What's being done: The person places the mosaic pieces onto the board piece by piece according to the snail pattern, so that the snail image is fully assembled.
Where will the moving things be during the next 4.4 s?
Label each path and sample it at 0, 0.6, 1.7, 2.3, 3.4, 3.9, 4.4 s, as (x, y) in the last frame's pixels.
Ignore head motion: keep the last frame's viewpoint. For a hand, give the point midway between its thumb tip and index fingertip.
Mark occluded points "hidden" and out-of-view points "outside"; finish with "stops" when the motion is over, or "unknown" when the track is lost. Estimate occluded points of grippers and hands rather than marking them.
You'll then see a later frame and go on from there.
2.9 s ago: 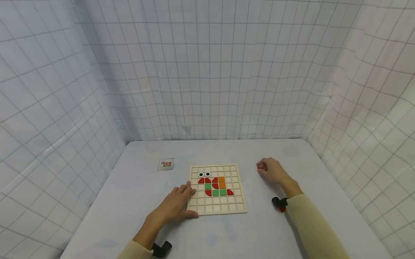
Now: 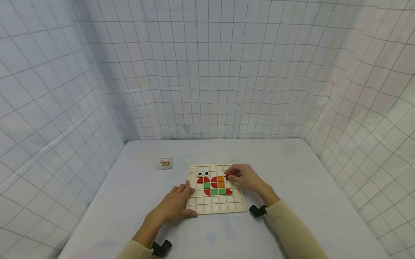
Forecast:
red quarter-circle mosaic piece: (281, 208) (281, 208) (281, 208) (281, 208) (278, 201) (277, 201) (271, 195)
right hand: (220, 176) (219, 177) (226, 181) (245, 186) (270, 201) (268, 202) (264, 197)

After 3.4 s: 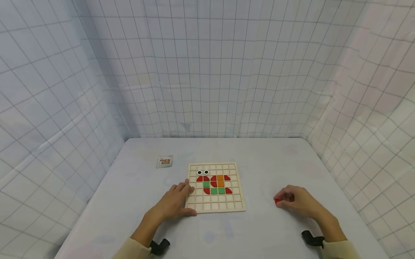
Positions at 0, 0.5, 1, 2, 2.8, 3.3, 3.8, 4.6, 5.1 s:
red quarter-circle mosaic piece: (278, 201) (276, 202) (270, 195) (251, 187) (231, 186) (230, 185) (229, 185) stops
right hand: (269, 201) (267, 202) (263, 197) (244, 189) (225, 187) (225, 187) (223, 186) stops

